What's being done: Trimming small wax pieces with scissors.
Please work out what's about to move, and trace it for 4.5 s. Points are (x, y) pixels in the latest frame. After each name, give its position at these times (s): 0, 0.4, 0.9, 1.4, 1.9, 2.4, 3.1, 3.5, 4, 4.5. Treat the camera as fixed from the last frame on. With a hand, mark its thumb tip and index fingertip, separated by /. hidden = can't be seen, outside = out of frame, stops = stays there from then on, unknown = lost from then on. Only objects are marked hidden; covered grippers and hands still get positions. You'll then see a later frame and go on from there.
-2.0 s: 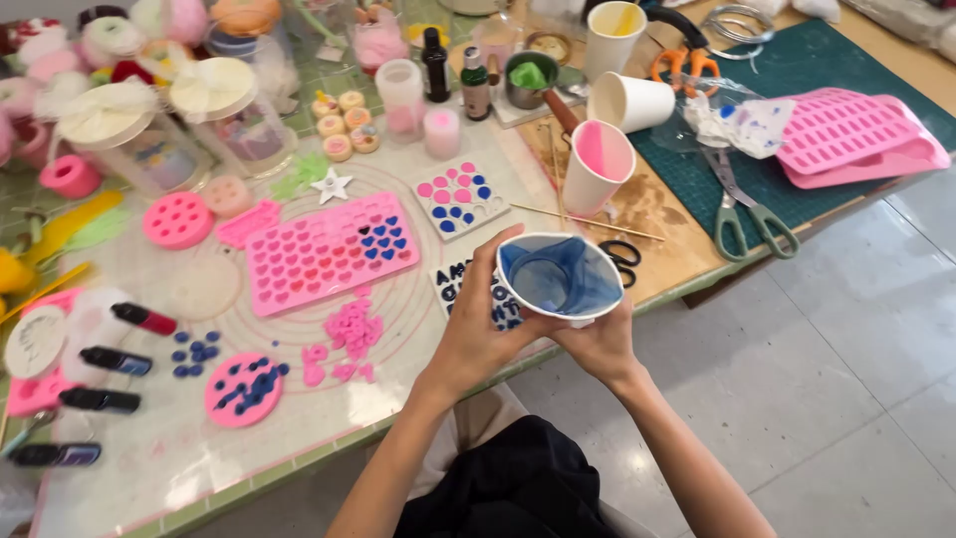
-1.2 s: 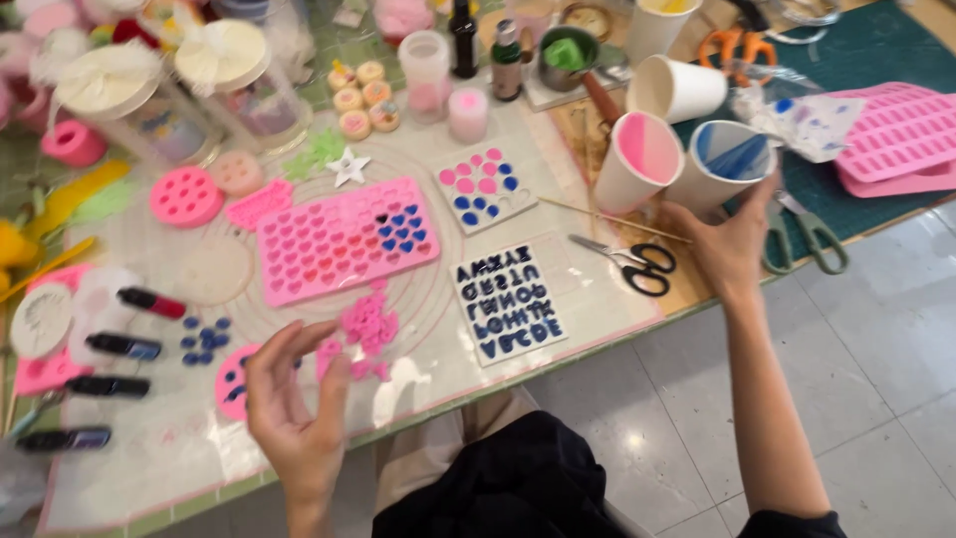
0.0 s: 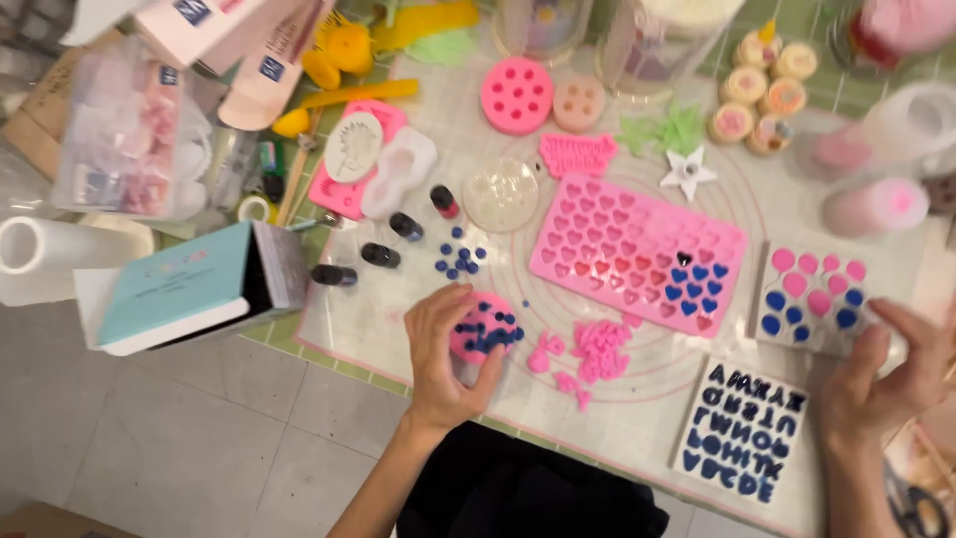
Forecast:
round pink mold with blue wax: (482, 327) (517, 332) (520, 231) (572, 260) (568, 286) (464, 294) (345, 324) (331, 339) stops
black-handled scissors: (901, 496) (901, 496) (901, 496) (901, 496) (901, 496) (901, 496) (901, 496) (901, 496) (753, 366) outside
left hand: (501, 347)/(473, 302) (531, 354)/(501, 287) (542, 237)/(503, 166) (580, 278)/(543, 177) (577, 320)/(567, 235) (490, 310)/(426, 248) (368, 332)/(299, 315) (411, 328)/(408, 309) (445, 319)/(425, 310) (493, 341)/(485, 327)
right hand: (877, 339)/(871, 325) (937, 370)/(917, 351) outside (651, 289)/(626, 261) (613, 291)/(593, 290) (681, 297)/(671, 281) outside (836, 273)/(846, 259) (834, 281)/(856, 265) (813, 321)/(822, 308)

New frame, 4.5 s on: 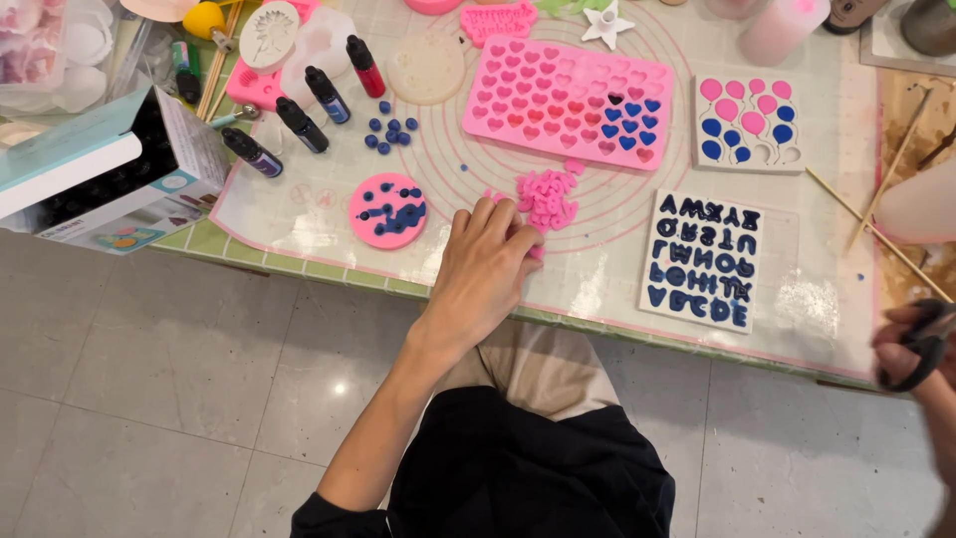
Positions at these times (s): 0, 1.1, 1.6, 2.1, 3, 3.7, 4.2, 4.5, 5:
black-handled scissors: (926, 338) (671, 250) (635, 248) (560, 272) (580, 269) (585, 272) stops
small pink wax piece: hidden (584, 260) (571, 257) (550, 193) (571, 201) (572, 203) (577, 209) stops
left hand: (539, 265)/(537, 248) (568, 264)/(575, 253) (552, 251)/(564, 251) (533, 194)/(545, 192) (558, 196)/(565, 193) (560, 200)/(568, 195) (564, 208)/(571, 203) stops
right hand: (868, 347)/(879, 339) (601, 280)/(627, 271) (583, 278)/(603, 268) (558, 314)/(555, 316) (563, 321)/(579, 331) (563, 319)/(585, 339) stops

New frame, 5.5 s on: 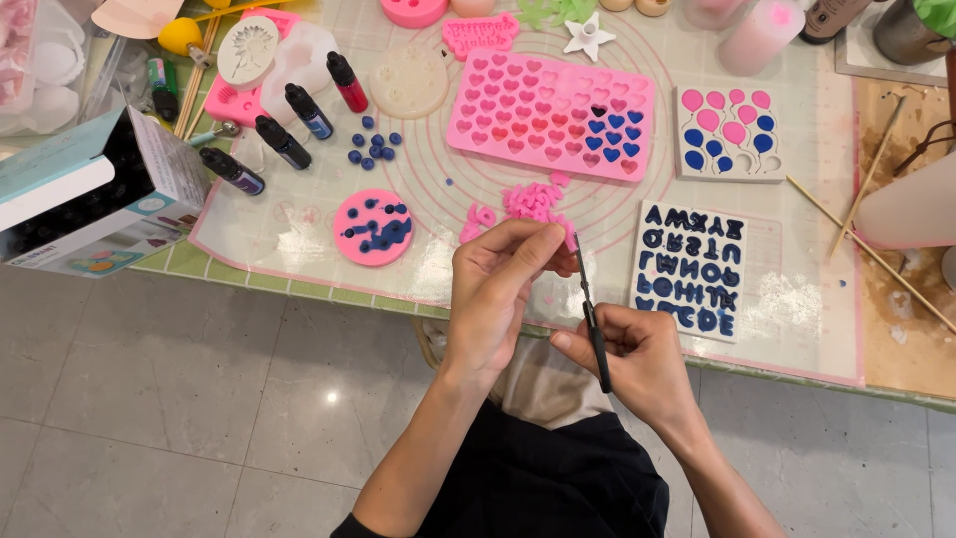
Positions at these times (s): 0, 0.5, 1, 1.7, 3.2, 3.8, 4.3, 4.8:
black-handled scissors: (590, 314) (588, 314) (587, 315) (628, 292) (639, 283) (648, 280) (642, 288) (642, 295)
small pink wax piece: (569, 238) (564, 245) (568, 250) (533, 286) (548, 282) (565, 291) stops
left hand: (548, 238)/(559, 235) (544, 246)/(555, 245) (543, 247)/(557, 246) (513, 278)/(525, 277) (527, 293)/(530, 287) (543, 302)/(542, 287) (542, 297)/(538, 287) (535, 286)/(537, 269)
right hand: (560, 339)/(586, 356) (555, 336)/(594, 356) (554, 339)/(585, 359) (564, 329)/(581, 338) (560, 290)/(557, 288) (579, 292)/(573, 298) (575, 296)/(565, 308) (571, 295)/(562, 297)

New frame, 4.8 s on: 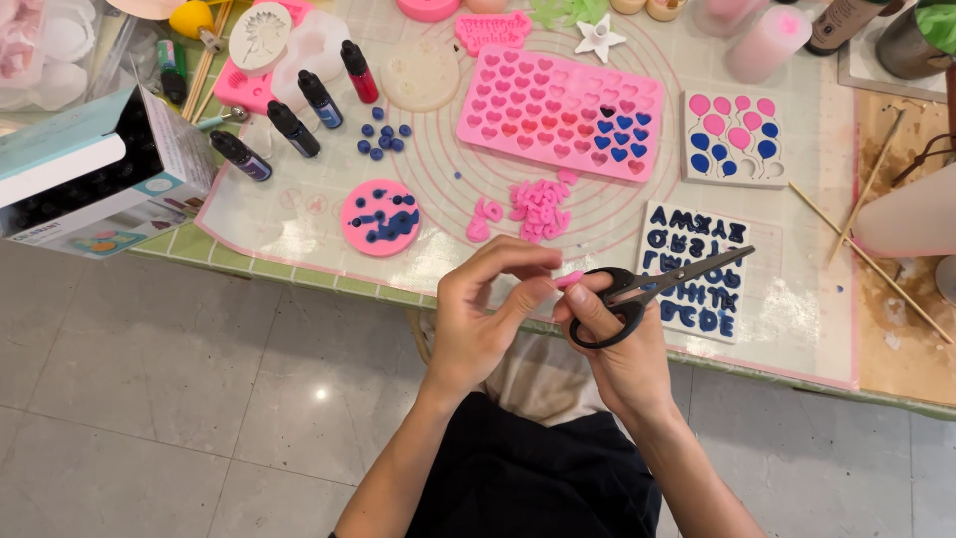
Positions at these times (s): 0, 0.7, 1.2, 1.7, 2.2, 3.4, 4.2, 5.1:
black-handled scissors: (648, 288) (674, 314) (655, 291) (655, 282) (655, 286) (654, 308) (653, 307) (654, 297)
left hand: (546, 275)/(549, 258) (548, 275)/(557, 275) (542, 271)/(543, 267) (566, 298)/(565, 269) (550, 284)/(562, 265) (555, 292)/(558, 269) (550, 278)/(559, 270) (548, 275)/(557, 260)

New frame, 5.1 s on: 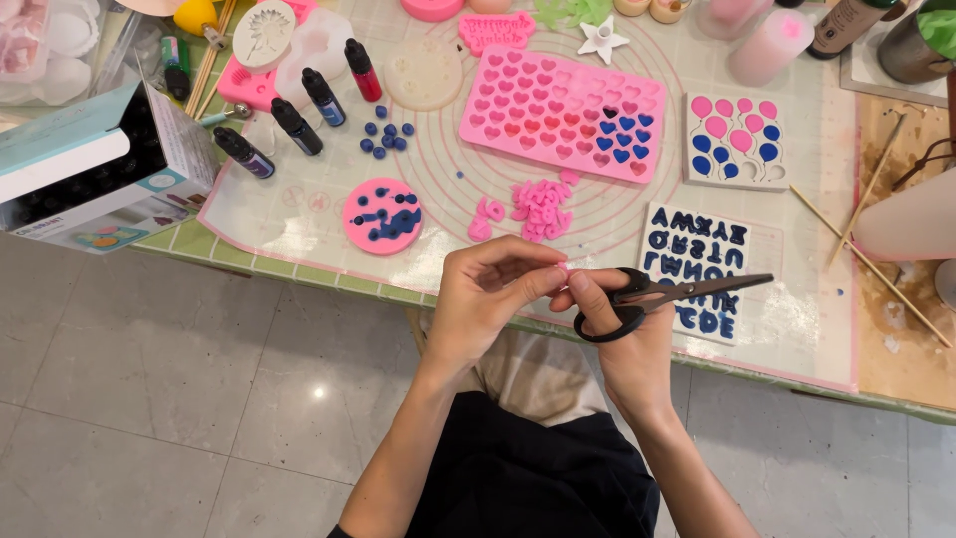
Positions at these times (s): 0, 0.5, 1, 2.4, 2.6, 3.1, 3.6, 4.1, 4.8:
black-handled scissors: (659, 296) (657, 299) (628, 313) (561, 324) (562, 324) (564, 323) (588, 344) (598, 344) (599, 339)
small pink wax piece: (566, 269) (561, 270) (536, 245) (564, 247) (565, 247) (565, 247) (562, 265) (562, 273) (565, 272)
left hand: (553, 274)/(562, 258) (550, 263)/(560, 258) (526, 242)/(536, 240) (550, 246)/(556, 241) (549, 247)/(557, 240) (549, 244)/(555, 242) (552, 242)/(558, 252) (566, 252)/(565, 265) (569, 248)/(565, 263)
right hand: (581, 278)/(569, 283) (576, 277)/(567, 286) (584, 315)/(556, 318) (527, 344)/(535, 374) (528, 343)/(538, 377) (529, 345)/(546, 380) (562, 370)/(582, 399) (571, 375)/(598, 400) (570, 370)/(603, 402)

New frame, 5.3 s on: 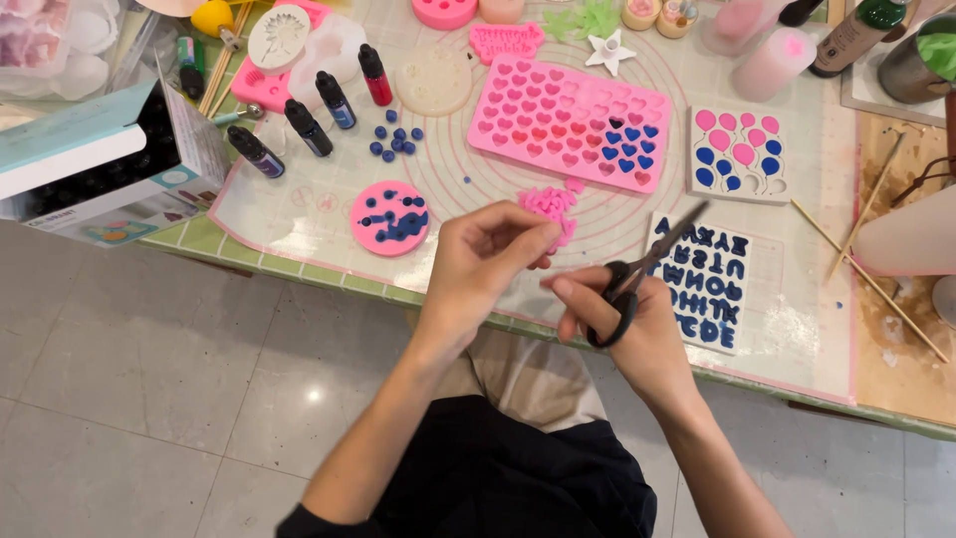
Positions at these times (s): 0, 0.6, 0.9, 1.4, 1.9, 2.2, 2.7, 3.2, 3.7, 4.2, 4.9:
black-handled scissors: (639, 276) (642, 265) (644, 272) (656, 256) (652, 261) (655, 264) (651, 273) (651, 275) (651, 278) (651, 280) (658, 297)
small pink wax piece: (556, 239) (543, 256) (543, 260) (558, 253) (566, 271) (563, 262) (558, 269) (556, 270) (553, 271) (552, 275) (557, 267)
left hand: (549, 236)/(556, 235) (530, 253)/(536, 251) (531, 253)/(538, 258) (555, 265)/(553, 241) (551, 265)/(556, 248) (555, 277)/(544, 260) (553, 273)/(543, 266) (553, 274)/(543, 268) (553, 276)/(540, 265) (540, 278)/(531, 259) (554, 281)/(563, 259)
right hand: (561, 288)/(546, 294) (551, 263)/(538, 272) (545, 272)/(542, 265) (574, 257)/(560, 269) (582, 259)/(569, 286) (585, 260)/(570, 287) (579, 269)/(565, 292) (577, 271)/(560, 283) (576, 272)/(558, 282) (572, 275)/(557, 284) (573, 277)/(559, 273)

